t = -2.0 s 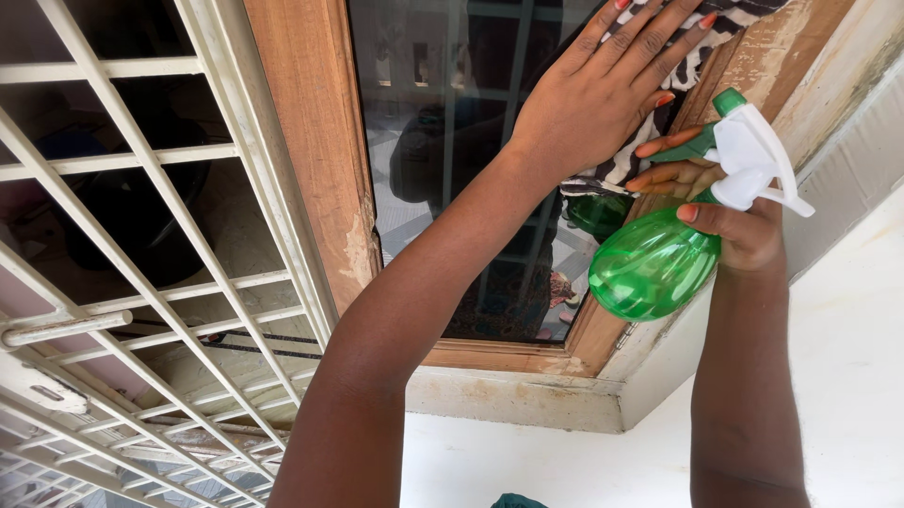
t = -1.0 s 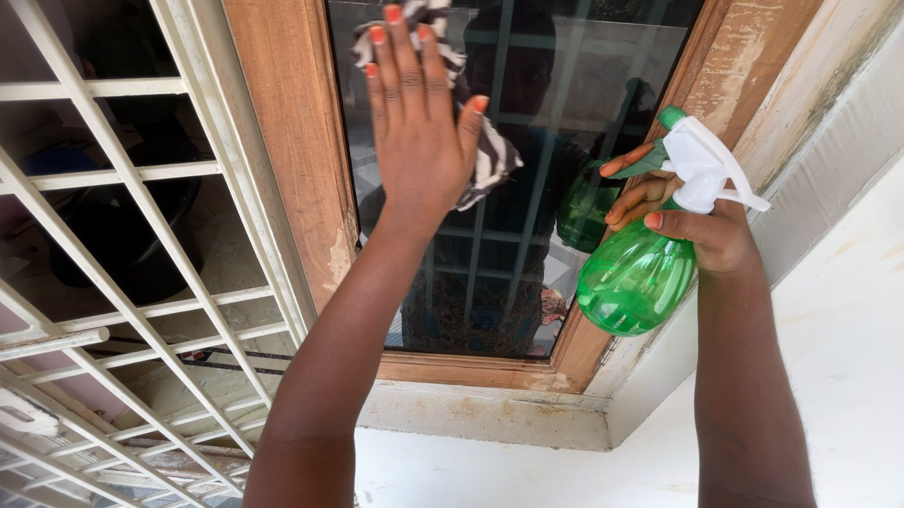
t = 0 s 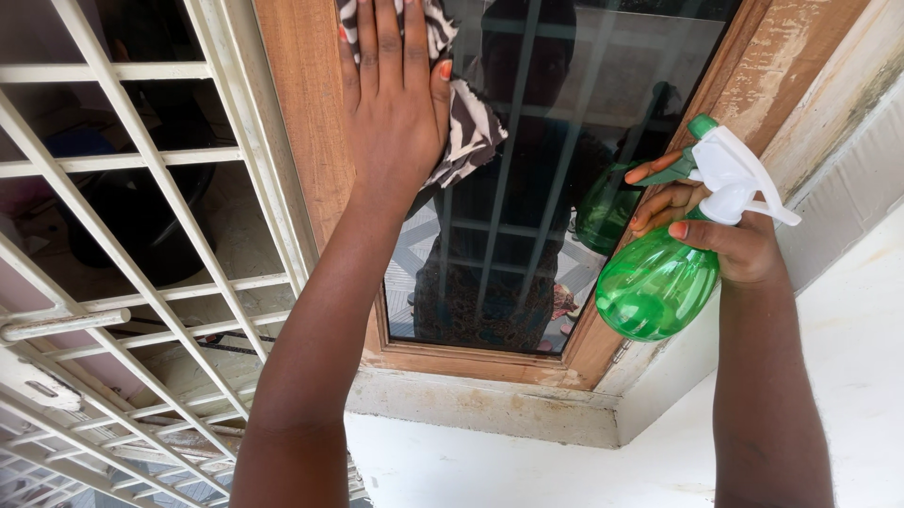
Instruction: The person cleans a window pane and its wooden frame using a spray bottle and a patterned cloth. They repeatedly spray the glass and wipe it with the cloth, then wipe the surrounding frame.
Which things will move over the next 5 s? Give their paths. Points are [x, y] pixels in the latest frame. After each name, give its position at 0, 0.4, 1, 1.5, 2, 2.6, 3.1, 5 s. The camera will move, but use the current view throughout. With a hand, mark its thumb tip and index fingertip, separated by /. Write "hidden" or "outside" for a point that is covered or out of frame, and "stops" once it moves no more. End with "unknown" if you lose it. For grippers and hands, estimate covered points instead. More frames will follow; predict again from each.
green spray bottle with white head: [678, 253] [679, 248] [684, 255] [688, 255] [692, 255] [697, 256] [690, 260] [657, 329]
black and white patterned cloth: [431, 99] [432, 250] [464, 103] [555, 259] [625, 126] [578, 280] [502, 210] [552, 88]
left hand: [446, 66]/[413, 6] [450, 247]/[416, 212] [505, 99]/[441, 34] [569, 276]/[571, 224] [626, 145]/[641, 85] [582, 288]/[605, 253] [517, 218]/[511, 173] [660, 102]/[607, 21]
right hand: [674, 228]/[670, 146] [673, 227]/[671, 139] [676, 232]/[673, 140] [676, 235]/[664, 158] [686, 238]/[677, 154] [688, 240]/[670, 161] [681, 247]/[666, 174] [654, 316]/[649, 244]

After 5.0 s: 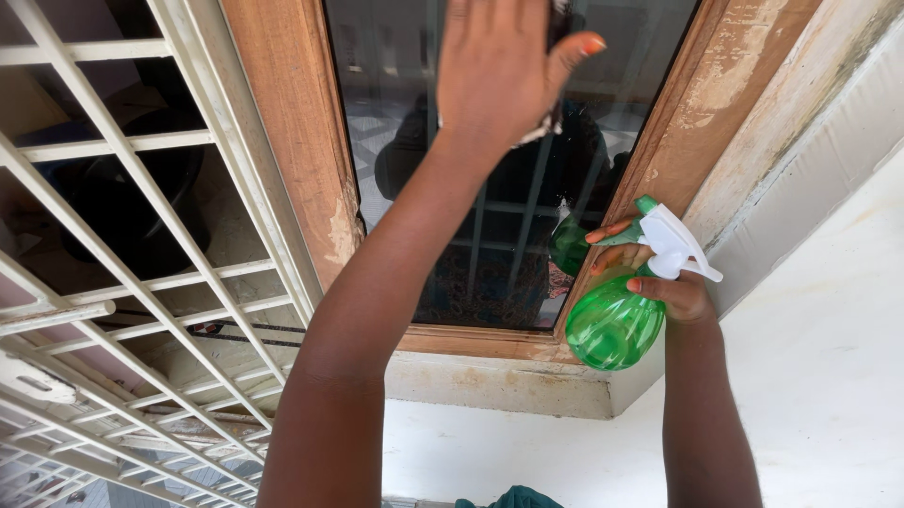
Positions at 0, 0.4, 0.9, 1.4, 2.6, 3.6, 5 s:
green spray bottle with white head: [633, 299] [638, 298] [632, 300] [624, 305] [630, 295] [639, 171] [648, 236]
black and white patterned cloth: [520, 63] [605, 149] [528, 295] [466, 124] [433, 270] [470, 1] [647, 67]
left hand: [624, 72]/outside [630, 208]/[633, 135] [519, 316]/[535, 290] [499, 155]/[473, 95] [459, 276]/[437, 240] [531, 32]/outside [662, 123]/[673, 39]
right hand: [630, 286]/[623, 217] [633, 288]/[625, 211] [629, 291]/[616, 233] [619, 296]/[611, 221] [626, 288]/[613, 222] [650, 163]/[646, 82] [672, 239]/[668, 161]

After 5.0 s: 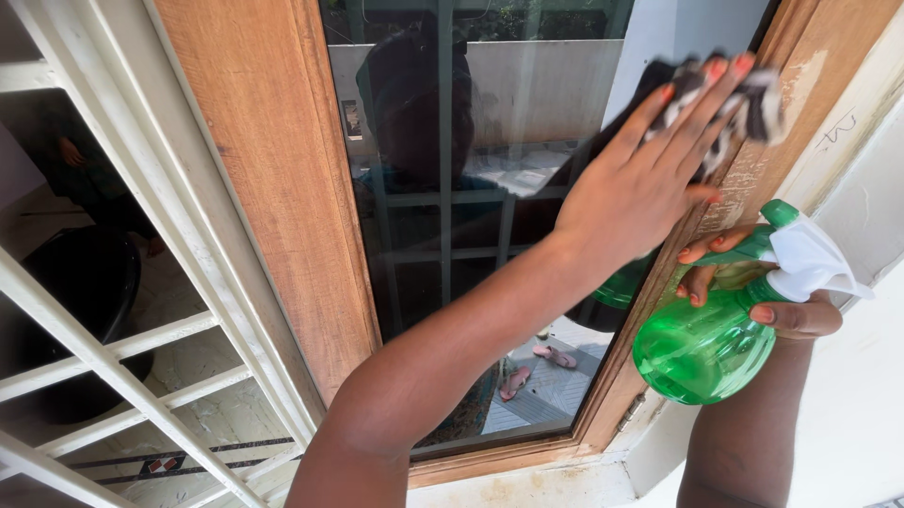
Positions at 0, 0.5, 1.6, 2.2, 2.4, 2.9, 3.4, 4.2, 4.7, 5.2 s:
green spray bottle with white head: [730, 320] [724, 317] [712, 306] [725, 305] [719, 306] [714, 305] [711, 309] stops
black and white patterned cloth: [688, 134] [401, 122] [504, 71] [650, 212] [593, 309] [601, 168] [403, 211] [413, 139] [579, 252] [419, 256]
left hand: [714, 191]/[717, 105] [476, 146]/[384, 61] [614, 112]/[521, 16] [658, 267]/[647, 206] [610, 339]/[607, 295] [624, 218]/[608, 153] [466, 250]/[396, 194] [502, 186]/[411, 116] [614, 303]/[601, 233] [478, 286]/[421, 236]
right hand: [759, 322]/[738, 235] [741, 309]/[703, 240] [727, 297]/[688, 228] [751, 303]/[717, 225] [734, 300]/[698, 225] [727, 295]/[695, 222] [719, 301]/[681, 237] [716, 301]/[677, 236] stops

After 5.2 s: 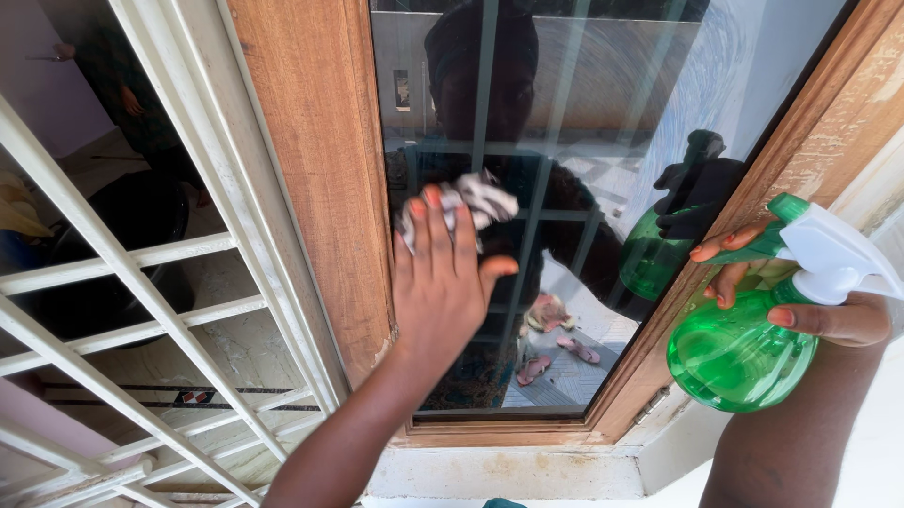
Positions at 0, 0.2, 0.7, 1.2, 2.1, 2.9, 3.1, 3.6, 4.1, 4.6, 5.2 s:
green spray bottle with white head: [764, 322] [763, 322] [767, 314] [763, 318] [766, 320] [848, 351] [855, 389] [833, 418] [769, 405] [742, 407] [757, 394]
black and white patterned cloth: [455, 229] [479, 124] [560, 356] [481, 109] [448, 309] [794, 151] [726, 240] [627, 354] [602, 127] [456, 302] [468, 227]
left hand: [512, 267]/[459, 209] [552, 201]/[489, 111] [568, 387]/[587, 354] [542, 189]/[493, 104] [495, 330]/[446, 290] [808, 208]/[827, 127] [739, 286]/[746, 228] [632, 379]/[645, 346] [622, 178]/[618, 107] [498, 319]/[454, 282] [543, 265]/[458, 200]
right hand: [772, 312]/[738, 232] [773, 314]/[738, 233] [777, 306]/[737, 235] [766, 308]/[728, 237] [776, 313]/[734, 238] [845, 332]/[843, 217] [851, 371]/[845, 254] [840, 406]/[805, 305] [768, 392]/[765, 288] [748, 393]/[755, 292] [757, 389]/[733, 317]

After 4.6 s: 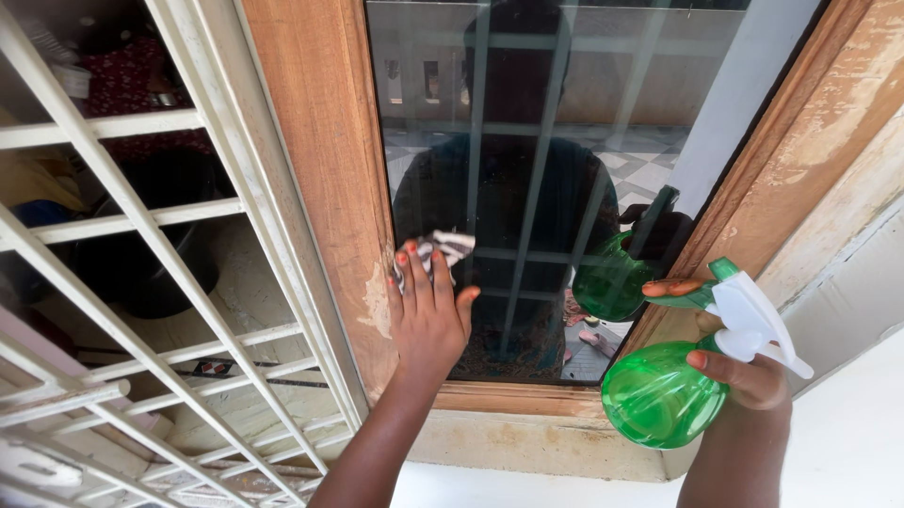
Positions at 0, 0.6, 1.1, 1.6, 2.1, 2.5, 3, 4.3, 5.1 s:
green spray bottle with white head: [686, 371] [702, 359] [713, 362] [713, 359] [707, 361] [703, 356] [704, 357] [704, 382] [699, 388]
black and white patterned cloth: [434, 271] [437, 195] [566, 169] [549, 334] [467, 76] [438, 226] [440, 313] [583, 348] [499, 126]
left hand: [473, 289]/[433, 252] [507, 233]/[429, 171] [606, 254]/[572, 163] [533, 360]/[555, 336] [503, 131]/[477, 65] [497, 262]/[432, 207] [484, 332]/[433, 298] [557, 374]/[574, 353] [541, 173]/[504, 113]
right hand: [694, 359]/[704, 263] [703, 355]/[684, 287] [719, 361]/[690, 294] [710, 358]/[690, 290] [715, 360]/[689, 294] [710, 360]/[685, 294] [715, 357]/[693, 283] [707, 379]/[689, 310] [699, 388]/[677, 325]

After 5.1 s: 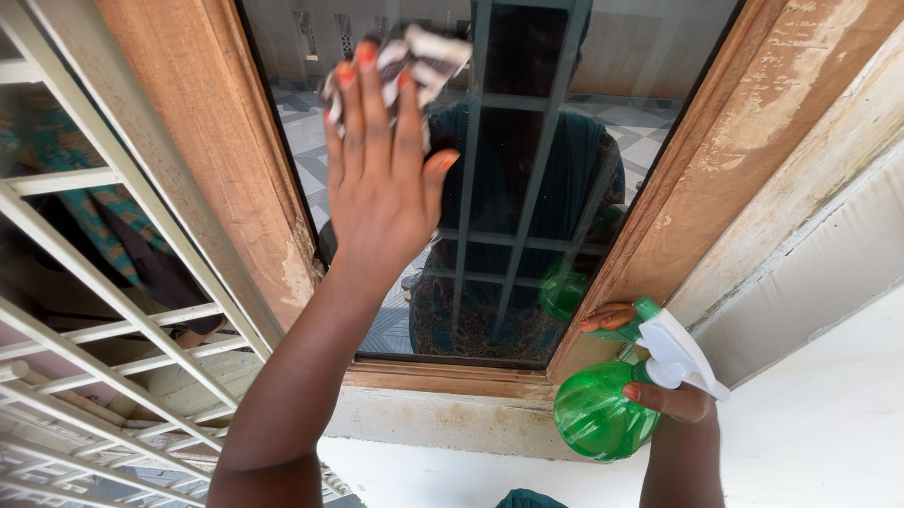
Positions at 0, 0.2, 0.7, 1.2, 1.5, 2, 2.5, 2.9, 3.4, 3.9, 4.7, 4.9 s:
black and white patterned cloth: [395, 99] [557, 36] [544, 327] [405, 255] [350, 57] [647, 163] [541, 345] [557, 221] [334, 50] [375, 296] [416, 115] [521, 97]
left hand: [448, 154]/[404, 83] [579, 132]/[556, 41] [526, 357]/[546, 331] [418, 272]/[406, 244] [403, 97]/[368, 31] [650, 227]/[645, 163] [522, 372]/[539, 345] [543, 253]/[569, 216] [387, 76]/[336, 4] [408, 304]/[370, 277] [483, 177]/[423, 96] [564, 192]/[526, 93]
right hand: [628, 393]/[611, 323] [628, 394]/[614, 322] [636, 390]/[627, 305] [633, 389]/[617, 318] [630, 389]/[614, 317] [633, 392]/[625, 309] [637, 393]/[621, 315] [626, 391]/[614, 302] [616, 392]/[603, 317] [616, 388]/[600, 318] [632, 385]/[607, 315] [631, 386]/[608, 315]

